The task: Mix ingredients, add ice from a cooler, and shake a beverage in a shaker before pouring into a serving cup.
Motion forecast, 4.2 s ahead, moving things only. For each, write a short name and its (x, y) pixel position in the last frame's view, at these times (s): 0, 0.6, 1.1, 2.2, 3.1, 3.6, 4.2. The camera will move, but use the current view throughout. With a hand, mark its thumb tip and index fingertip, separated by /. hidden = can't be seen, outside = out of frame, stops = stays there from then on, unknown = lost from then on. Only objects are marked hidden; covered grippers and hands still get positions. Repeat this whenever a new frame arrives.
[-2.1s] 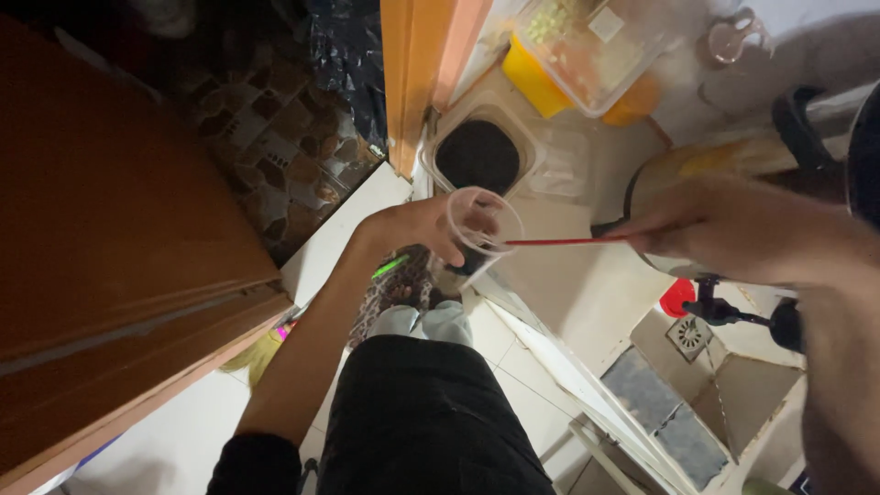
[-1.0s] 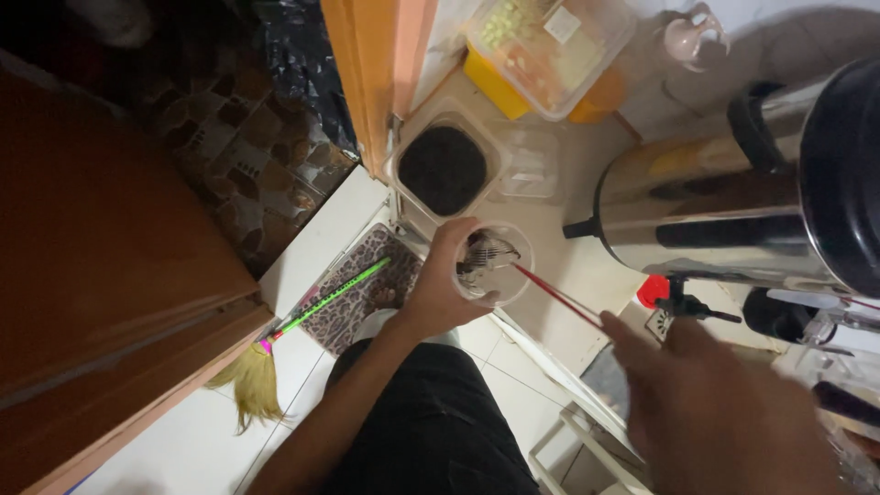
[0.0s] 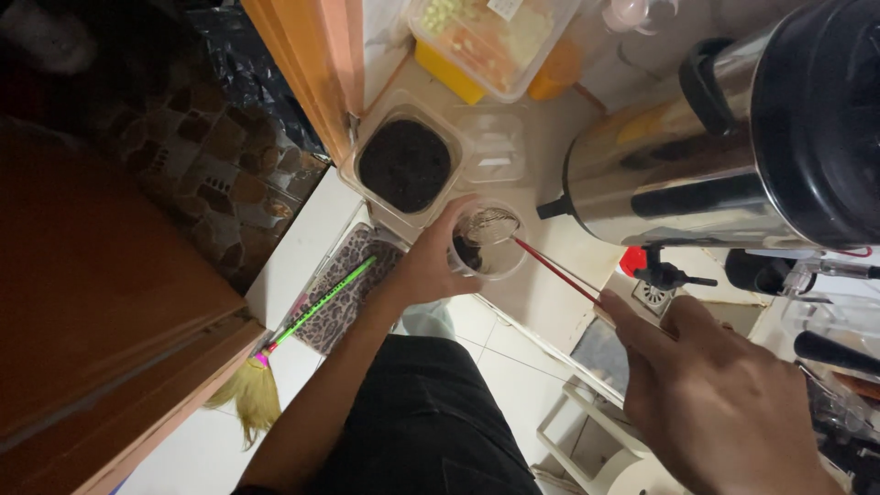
clear plastic serving cup: (485, 242) (512, 268) (498, 243) (507, 237) stops
red-handled strainer scoop: (529, 250) (526, 274) (542, 272) (422, 187) (412, 180) stops
clear plastic container lid: (494, 147) (494, 147) (494, 147) (497, 149) (529, 153) (400, 145) (417, 137)
left hand: (479, 285)/(477, 196) (511, 297)/(509, 226) (507, 271)/(492, 213) (429, 233)/(440, 246) (380, 198)/(374, 193) (344, 185)/(353, 175) (358, 157)/(358, 144)
right hand: (633, 358)/(605, 299) (598, 371)/(583, 315) (609, 321)/(592, 306) (520, 147)/(525, 144) (562, 153)/(559, 151) (397, 202)/(388, 184) (404, 199)/(395, 169)

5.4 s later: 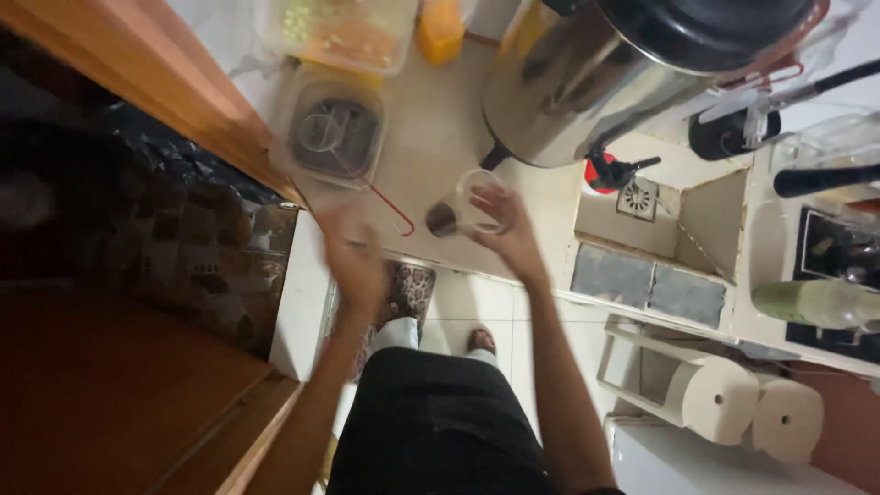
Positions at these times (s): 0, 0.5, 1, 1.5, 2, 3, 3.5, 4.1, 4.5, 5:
clear plastic serving cup: (467, 208) (640, 282) (663, 280) stops
translucent shaker body: hidden (855, 306) (833, 300) (787, 312) (813, 325) outside outside outside outside outside
shaker strainer top: hidden outside (854, 302) hidden hidden (863, 356) (842, 266) (679, 235) (618, 223) (618, 223)
small clear shaker cap: hidden outside (875, 304) hidden hidden (712, 304) (712, 304) (712, 304) (699, 261) (683, 210)
left hand: (371, 230)/(343, 202) (619, 305)/(625, 258) (703, 310)/(700, 290) outside (876, 327)/(868, 312) (865, 388)/(879, 326) outside/(812, 248) (636, 224)/(616, 203) (710, 314)/(711, 295) (679, 218)/(674, 206)
right hand: (473, 234)/(494, 185) (655, 326)/(684, 267) (786, 339)/(802, 314) (755, 336)/(759, 321) (796, 332)/(832, 316) (804, 363)/(817, 335) (798, 294)/(867, 289) (807, 312)/(862, 296) (808, 317)/(856, 299) (806, 320)/(848, 305)

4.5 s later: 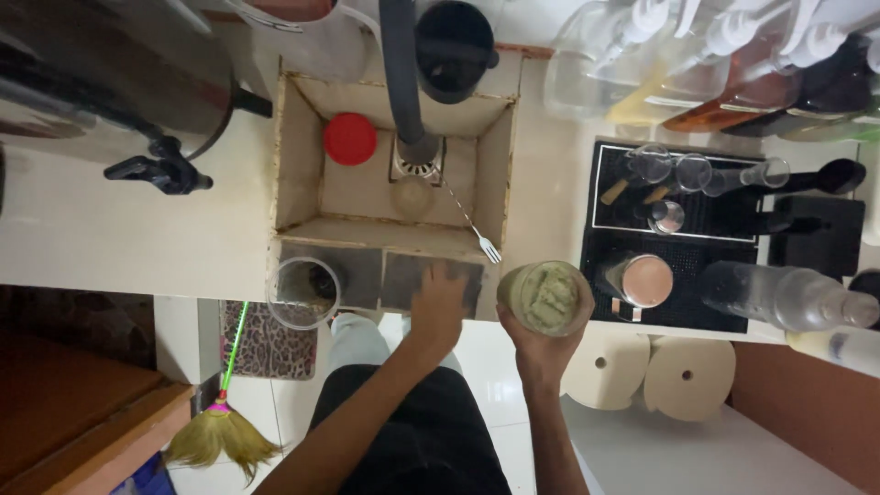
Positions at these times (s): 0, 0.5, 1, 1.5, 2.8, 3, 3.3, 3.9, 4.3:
clear plastic serving cup: (307, 290) (307, 290) (307, 290) (307, 290) (309, 285) (313, 291) (321, 284) (329, 283) (331, 281)
translucent shaker body: (545, 297) (544, 301) (531, 306) (519, 317) (312, 311) (300, 315) (308, 311) (329, 308) (334, 307)
small clear shaker cap: (421, 240) (402, 176) (401, 178) (391, 181) hidden hidden hidden hidden hidden
left hand: (457, 299)/(458, 275) (419, 183)/(411, 169) (405, 176)/(404, 165) (383, 182)/(388, 168) (340, 304)/(279, 255) (342, 310)/(290, 260) (348, 304)/(298, 254) (356, 308)/(309, 252) (357, 308)/(310, 251)
right hand: (500, 308)/(569, 276) (503, 312)/(569, 282) (491, 317)/(558, 283) (480, 325)/(547, 290) (343, 336)/(338, 263) (338, 341)/(320, 268) (346, 343)/(327, 262) (359, 343)/(348, 262) (364, 345)/(350, 260)

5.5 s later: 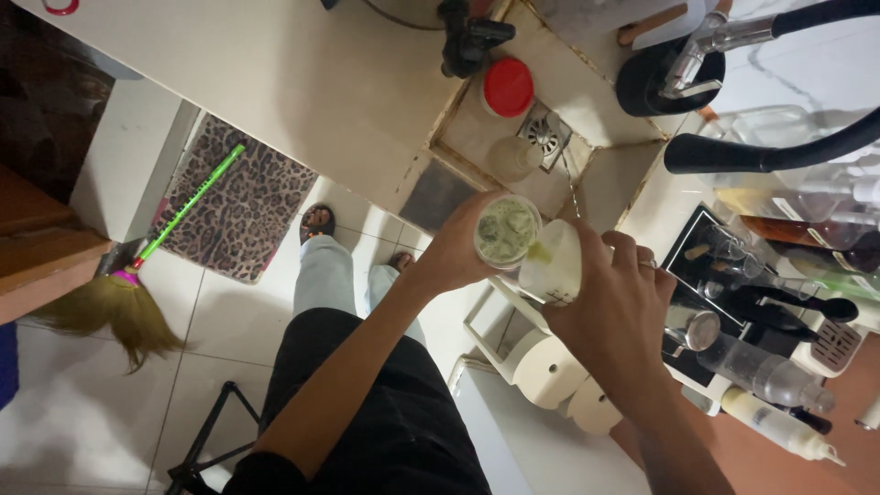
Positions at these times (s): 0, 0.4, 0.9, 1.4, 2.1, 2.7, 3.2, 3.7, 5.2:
clear plastic serving cup: (505, 231) (496, 232) (500, 232) (502, 229) (495, 222) (494, 226) (573, 212) (638, 85) (249, 482)
translucent shaker body: (554, 264) (517, 239) (518, 234) (554, 244) (563, 270) (564, 277) (564, 277) (564, 277) hidden
left hand: (514, 270)/(504, 192) (514, 269)/(502, 190) (511, 268)/(503, 191) (482, 250)/(483, 187) (459, 199)/(493, 188) (434, 203)/(472, 185) (480, 236)/(521, 160) (532, 204)/(566, 35) outside
right hand: (545, 300)/(573, 218) (516, 281)/(534, 196) (527, 284)/(543, 192) (569, 288)/(559, 204) (530, 285)/(597, 266) (483, 276)/(537, 207) (568, 303)/(568, 164) (740, 366)/outside outside

